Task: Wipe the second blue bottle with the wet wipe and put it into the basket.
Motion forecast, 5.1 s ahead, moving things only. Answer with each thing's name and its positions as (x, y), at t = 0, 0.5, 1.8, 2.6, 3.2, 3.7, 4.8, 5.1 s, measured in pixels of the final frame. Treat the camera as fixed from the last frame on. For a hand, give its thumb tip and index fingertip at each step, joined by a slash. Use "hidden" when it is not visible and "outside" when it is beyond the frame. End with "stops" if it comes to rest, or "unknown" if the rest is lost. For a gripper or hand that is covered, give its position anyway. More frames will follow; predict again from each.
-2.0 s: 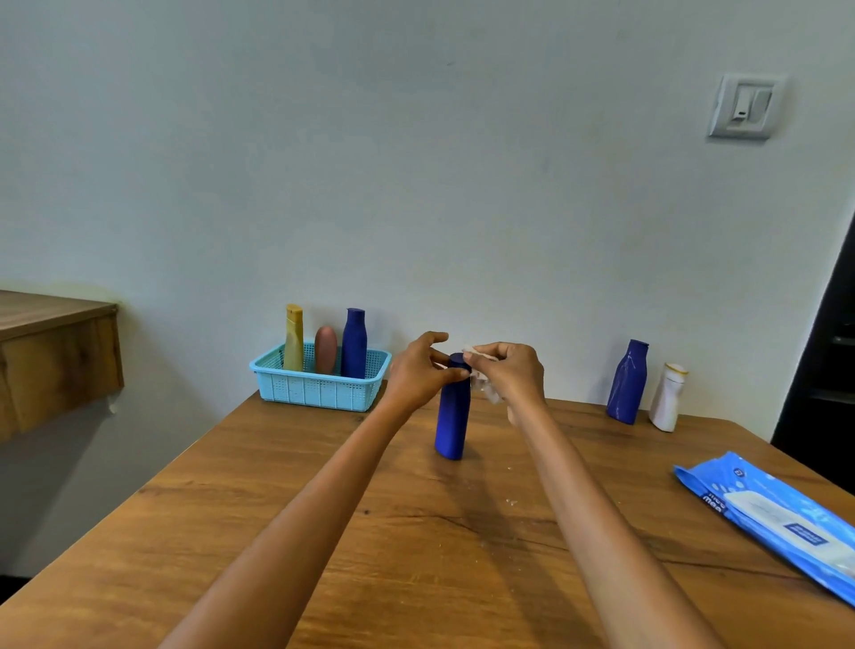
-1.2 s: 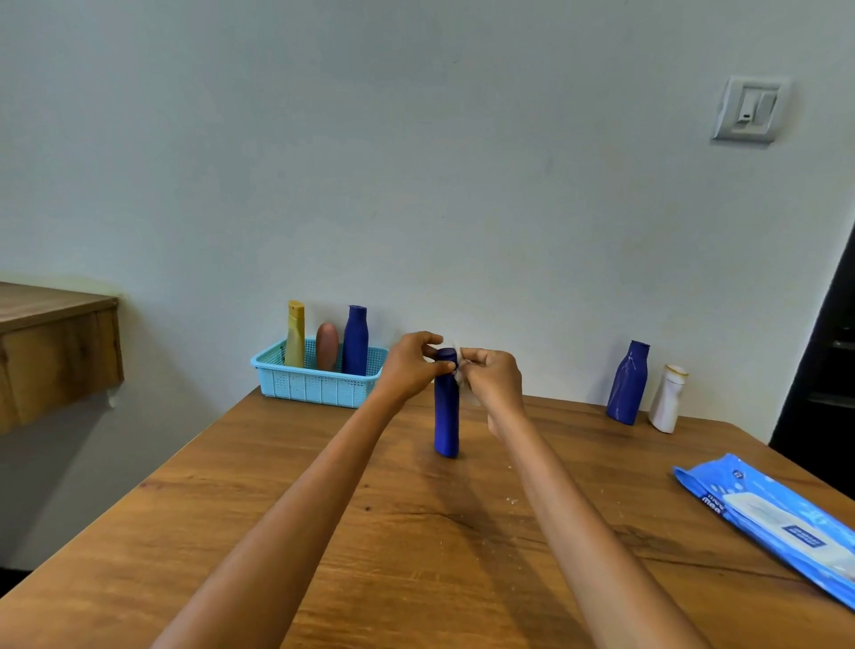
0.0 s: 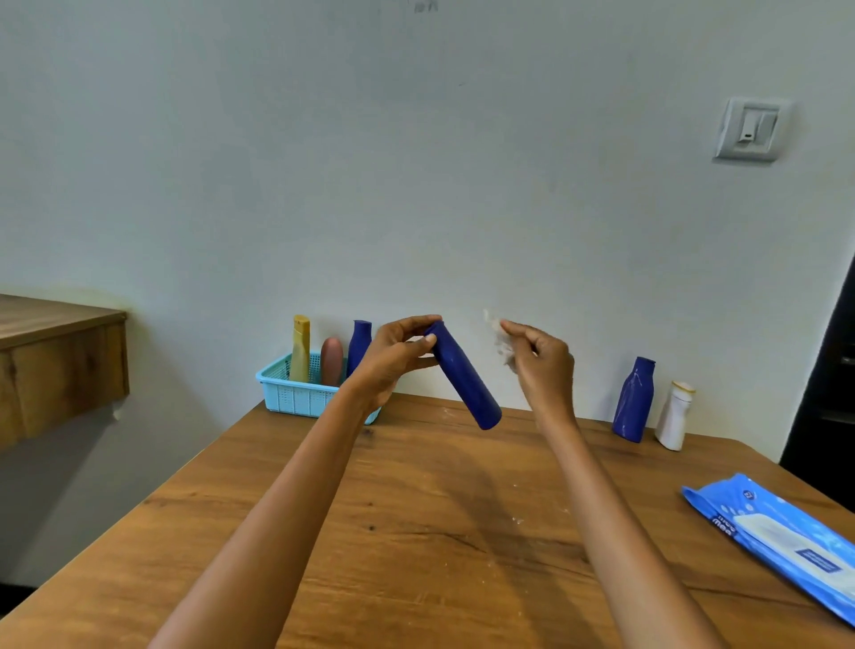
blue plastic bottle: (465, 377) (443, 354) (459, 391) (470, 407) (446, 388) (423, 366) (434, 370) (430, 375)
crumpled white wet wipe: (502, 340) (449, 350) (470, 368) (481, 360) (467, 391) (425, 357) (450, 412) (474, 409)
left hand: (433, 341)/(440, 320) (422, 328)/(417, 317) (440, 348)/(448, 326) (456, 360)/(462, 341) (433, 349)/(424, 328) (414, 330)/(396, 318) (403, 333)/(389, 325) (402, 335)/(383, 326)
right hand: (515, 330)/(503, 321) (465, 367)/(453, 346) (472, 362)/(462, 346) (486, 359)/(487, 326) (470, 381)/(463, 369) (438, 368)/(437, 330) (458, 399)/(453, 383) (468, 401)/(464, 382)

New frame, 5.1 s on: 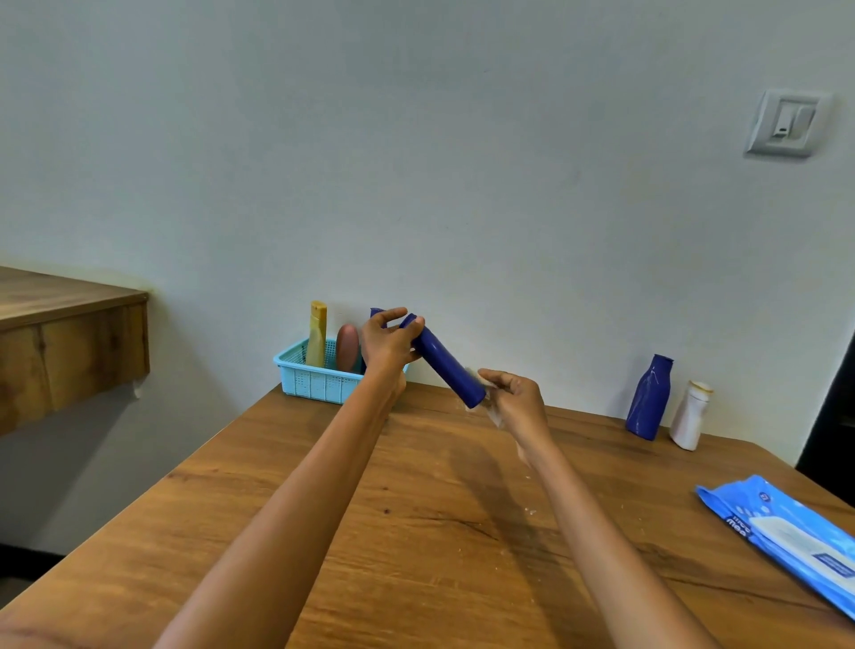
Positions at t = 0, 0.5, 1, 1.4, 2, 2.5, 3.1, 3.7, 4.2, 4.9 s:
blue plastic bottle: (446, 364) (423, 358) (448, 361) (458, 358) (461, 382) (465, 392) (472, 393) (479, 399) (475, 402) (471, 416)
crumpled white wet wipe: (489, 399) (468, 402) (485, 402) (484, 407) (490, 407) (478, 366) (475, 363) (497, 361) (493, 373) (487, 374)
left hand: (420, 323)/(401, 313) (400, 323)/(372, 318) (421, 326)/(397, 317) (433, 325)/(410, 314) (462, 340)/(439, 321) (469, 347)/(445, 327) (466, 346)/(444, 327) (489, 357)/(472, 326) (491, 357)/(471, 330) (488, 370)/(471, 356)
right hand: (484, 391)/(480, 373) (477, 394)/(464, 390) (491, 389)/(480, 378) (487, 386)/(478, 392) (493, 386)/(487, 392) (490, 354)/(492, 332) (475, 364)/(476, 344) (499, 347)/(495, 337) (494, 352)/(486, 351) (487, 369)/(482, 357)

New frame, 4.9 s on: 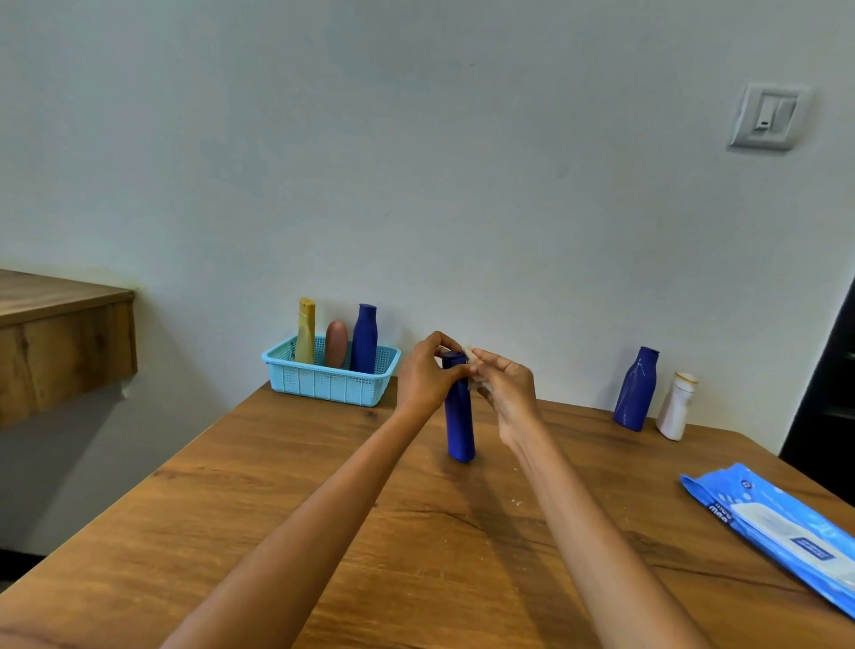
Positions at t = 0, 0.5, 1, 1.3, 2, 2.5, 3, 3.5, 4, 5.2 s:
blue plastic bottle: (458, 409) (464, 406) (458, 402) (457, 400) (457, 393) (415, 334) (379, 324) (383, 348) stops
crumpled white wet wipe: (474, 368) (479, 373) (476, 383) (476, 399) (472, 381) (457, 352) (414, 340) (409, 353) (402, 336) (402, 340)
left hand: (475, 363)/(458, 350) (464, 365)/(463, 347) (459, 363)/(455, 347) (456, 364)/(445, 342) (453, 360)/(440, 339) (409, 301)/(392, 283) (385, 294)/(372, 282) (397, 321)/(382, 306) (366, 315)/(374, 293) (393, 313)/(386, 306)
right hand: (473, 363)/(469, 350) (480, 354)/(478, 350) (479, 374)/(474, 366) (477, 382)/(473, 377) (473, 366)/(473, 359) (456, 339)/(458, 335) (411, 324)/(414, 324) (409, 340)/(410, 338) (404, 327)/(404, 320) (405, 328)/(404, 324)

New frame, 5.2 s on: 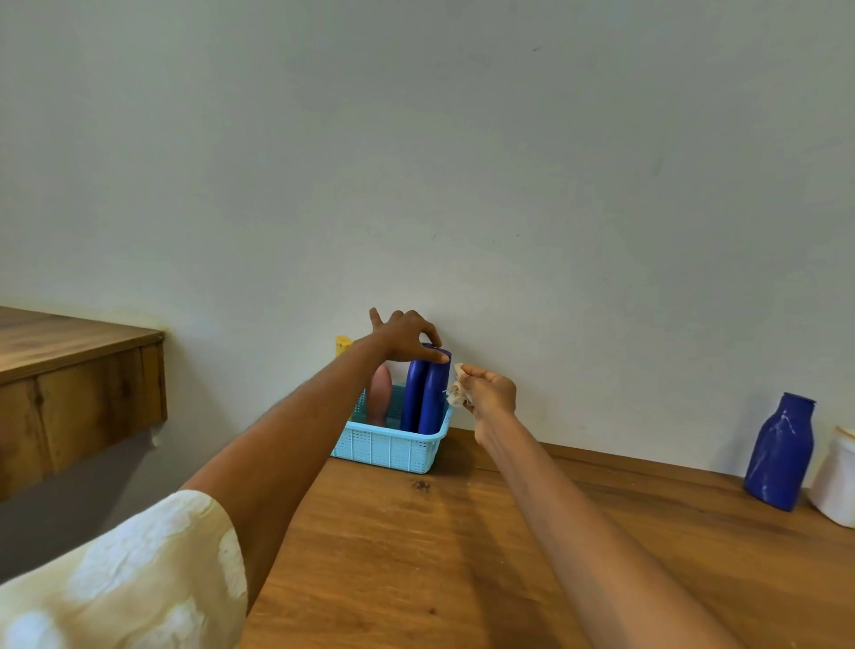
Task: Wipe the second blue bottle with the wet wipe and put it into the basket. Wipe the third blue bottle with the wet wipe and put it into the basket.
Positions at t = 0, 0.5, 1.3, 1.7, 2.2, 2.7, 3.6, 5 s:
blue bottle with white streaks: (780, 452) (780, 452) (780, 452) (780, 452) (785, 462) (731, 460) (568, 428) (546, 422)
crumpled white wet wipe: (458, 388) (461, 391) (517, 392) (727, 375) (850, 383) (807, 373) (578, 347) (567, 375)
left hand: (445, 354)/(436, 344) (443, 351)/(433, 340) (501, 365)/(503, 352) (671, 384)/(657, 367) (816, 415)/(796, 393) (752, 412)/(729, 388) (560, 359)/(554, 329) (525, 353)/(520, 334)
right hand: (461, 373)/(460, 367) (463, 375)/(463, 371) (513, 383)/(509, 377) (733, 363)/(726, 361) (854, 379)/(852, 368) (810, 363)/(808, 352) (586, 352)/(576, 331) (571, 363)/(563, 347)

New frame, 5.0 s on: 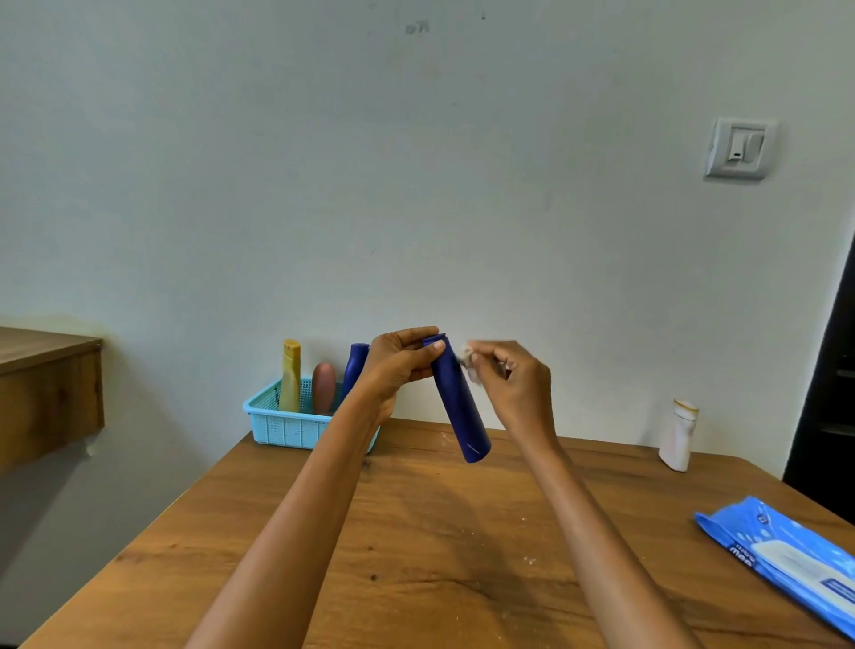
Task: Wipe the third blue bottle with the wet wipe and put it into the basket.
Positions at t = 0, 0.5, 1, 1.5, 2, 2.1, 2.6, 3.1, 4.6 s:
blue bottle with white streaks: (458, 400) (453, 400) (454, 403) (463, 410) (465, 404) (468, 411) (427, 386) (413, 374) (410, 389)
crumpled white wet wipe: (470, 363) (450, 390) (444, 373) (447, 349) (473, 370) (457, 360) (461, 411) (431, 385) (434, 418)
left hand: (441, 348)/(439, 334) (436, 346)/(427, 338) (435, 348)/(430, 344) (443, 356)/(447, 345) (438, 351)/(440, 336) (443, 354)/(447, 340) (395, 344)/(391, 334) (384, 341)/(377, 337) (395, 353)/(378, 345)
right hand: (473, 354)/(468, 342) (447, 389)/(448, 389) (449, 384)/(439, 372) (453, 363)/(444, 339) (478, 360)/(470, 347) (462, 359)/(456, 339) (464, 397)/(453, 396) (436, 409)/(424, 385) (435, 388)/(423, 386)

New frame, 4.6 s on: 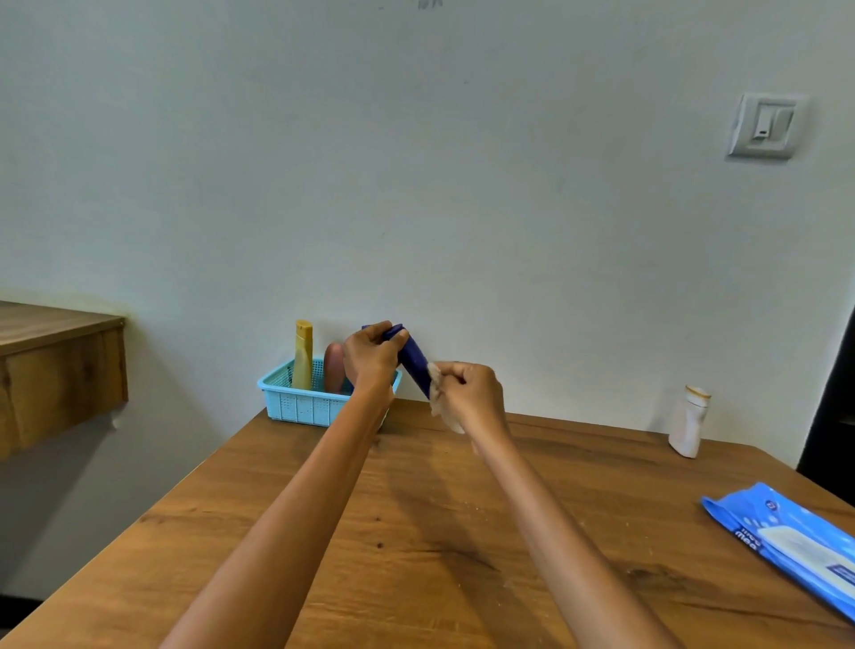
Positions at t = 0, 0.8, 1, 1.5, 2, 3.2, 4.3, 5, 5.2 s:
blue bottle with white streaks: (418, 368) (446, 378) (447, 383) (461, 417) (423, 364) (435, 415) (450, 421) stops
crumpled white wet wipe: (441, 396) (472, 389) (486, 418) (469, 386) (432, 355) (477, 410) (461, 404) (451, 410) (451, 421)
left hand: (404, 333)/(387, 325) (420, 334)/(411, 323) (421, 339)/(412, 329) (453, 362)/(446, 354) (416, 336)/(412, 334) (452, 369)/(438, 355) (456, 373)/(446, 357) (447, 372)/(433, 367) (443, 372)/(428, 367)
right hand: (442, 367)/(431, 365) (477, 390)/(465, 382) (486, 401)/(470, 392) (466, 358)/(456, 351) (448, 390)/(427, 360) (489, 421)/(480, 390) (472, 379)/(464, 361) (453, 387)/(453, 362) (456, 402)/(457, 387)

